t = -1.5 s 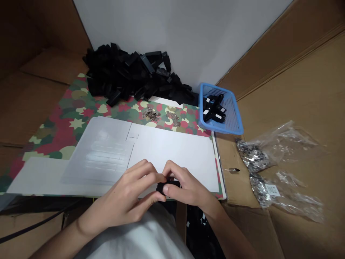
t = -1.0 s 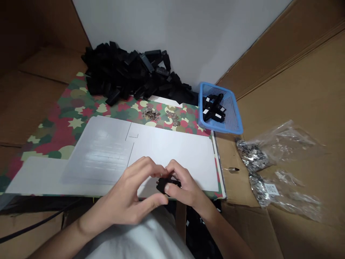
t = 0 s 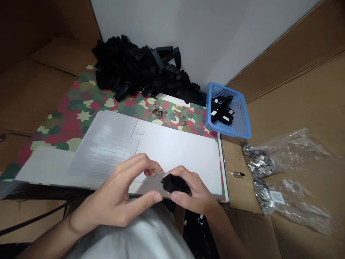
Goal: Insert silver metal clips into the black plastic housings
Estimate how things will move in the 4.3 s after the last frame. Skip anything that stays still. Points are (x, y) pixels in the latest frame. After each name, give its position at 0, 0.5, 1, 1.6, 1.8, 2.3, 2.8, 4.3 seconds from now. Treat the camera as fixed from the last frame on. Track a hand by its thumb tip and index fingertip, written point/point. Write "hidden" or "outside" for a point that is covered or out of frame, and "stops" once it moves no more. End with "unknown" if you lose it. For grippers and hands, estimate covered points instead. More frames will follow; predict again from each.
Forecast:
black plastic housing: (176, 185) (174, 196) (180, 174) (175, 164) (181, 163) (174, 162) (174, 161) (170, 162)
small white label: (140, 131) (140, 131) (142, 133) (145, 135) (167, 157) (172, 163) (172, 163) (169, 163)
left hand: (157, 188)/(161, 178) (156, 195)/(170, 191) (144, 145)/(146, 139) (145, 134)/(144, 136) (166, 154)/(160, 158) (172, 160)/(167, 165) (171, 160)/(166, 165) (173, 172)/(170, 143)
right hand: (169, 194)/(163, 182) (172, 205)/(164, 196) (175, 173)/(168, 171) (176, 157)/(168, 157) (188, 152)/(171, 153) (184, 154)/(167, 151) (183, 152)/(166, 150) (177, 150)/(159, 156)

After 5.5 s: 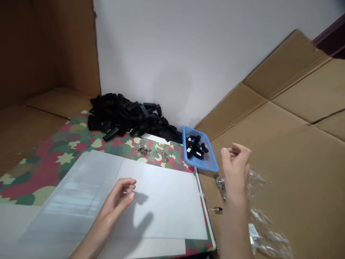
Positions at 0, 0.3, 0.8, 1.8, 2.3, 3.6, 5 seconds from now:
black plastic housing: hidden hidden (161, 149) (128, 184) (130, 187) (131, 216) (132, 220)
silver metal clip: hidden hidden hidden (167, 158) (170, 158) hidden (150, 198)
left hand: (133, 189)/(135, 184) (128, 191)/(131, 187) (121, 192)/(124, 186) (123, 181)/(129, 187) (123, 182)/(131, 190) (131, 185)/(141, 202) (140, 189)/(145, 203)
right hand: (220, 148)/(226, 144) (163, 136)/(163, 136) (168, 150)/(166, 155) (170, 158)/(170, 161) (171, 156)/(171, 158) (149, 198)/(149, 197) (154, 195)/(155, 206)

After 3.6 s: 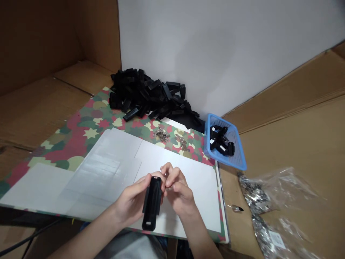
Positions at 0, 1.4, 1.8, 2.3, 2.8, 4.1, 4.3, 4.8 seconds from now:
black plastic housing: (152, 204) (151, 204) (151, 206) (155, 208) (123, 174) (117, 235) outside outside
silver metal clip: hidden (168, 185) (163, 185) (156, 183) (150, 181) (165, 231) (168, 247) (164, 243)
left hand: (152, 172)/(161, 190) (160, 176)/(164, 189) (160, 177)/(165, 192) (171, 188)/(157, 193) (129, 157)/(132, 162) (120, 206)/(128, 214) (146, 246)/(147, 258) outside
right hand: (168, 187)/(168, 186) (175, 185)/(176, 197) (171, 187)/(173, 192) (175, 176)/(175, 180) (167, 180)/(166, 182) (167, 234)/(161, 238) (171, 247)/(167, 254) outside

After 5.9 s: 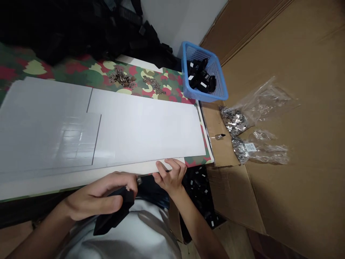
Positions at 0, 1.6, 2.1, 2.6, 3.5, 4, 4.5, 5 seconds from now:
black plastic housing: (114, 214) hidden hidden (107, 199) (110, 202) (113, 206) (120, 214) (131, 206)
silver metal clip: (140, 181) hidden hidden hidden (125, 181) (125, 182) hidden hidden
left hand: (121, 200)/(127, 202) (76, 228)/(113, 204) (105, 231)/(127, 215) (110, 162)/(127, 187) (123, 163)/(132, 191) (128, 167)/(131, 193) (131, 180)/(136, 201) (140, 203)/(135, 208)

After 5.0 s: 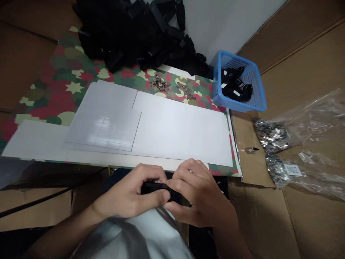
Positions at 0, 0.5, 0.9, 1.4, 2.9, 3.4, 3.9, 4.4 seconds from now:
black plastic housing: (163, 192) (163, 194) (159, 189) (158, 192) (164, 191) (161, 191) (208, 161) (211, 166)
left hand: (172, 191)/(165, 195) (170, 192)/(165, 194) (168, 188)/(161, 195) (163, 189)/(159, 194) (165, 201)/(166, 186) (164, 187)/(160, 187) (195, 104)/(188, 96) (154, 85)/(151, 79)
right hand: (162, 199)/(170, 191) (162, 207)/(168, 195) (166, 197)/(168, 186) (161, 200)/(170, 190) (171, 200)/(174, 193) (178, 200)/(176, 188) (220, 167)/(205, 155) (223, 172)/(209, 159)

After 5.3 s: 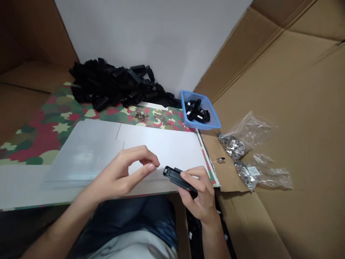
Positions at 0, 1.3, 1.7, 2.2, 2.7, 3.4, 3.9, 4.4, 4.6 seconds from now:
black plastic housing: (180, 180) (161, 184) (157, 198) (156, 200) (157, 200) (156, 199) (155, 201) stops
silver metal clip: (158, 167) (145, 179) hidden hidden hidden hidden (148, 201) stops
left hand: (155, 163)/(158, 169) (147, 185)/(150, 173) (145, 200)/(151, 197) (146, 202)/(153, 198) (146, 203)/(155, 200) (143, 202)/(153, 190) (142, 205)/(145, 196) (140, 203)/(130, 202) (141, 202)/(129, 204)
right hand: (183, 183)/(179, 173) (165, 193)/(164, 179) (150, 198)/(151, 195) (150, 201)/(152, 196) (151, 202)/(153, 199) (147, 210)/(149, 191) (149, 206)/(151, 201) (148, 206)/(147, 200) (147, 206)/(145, 196)

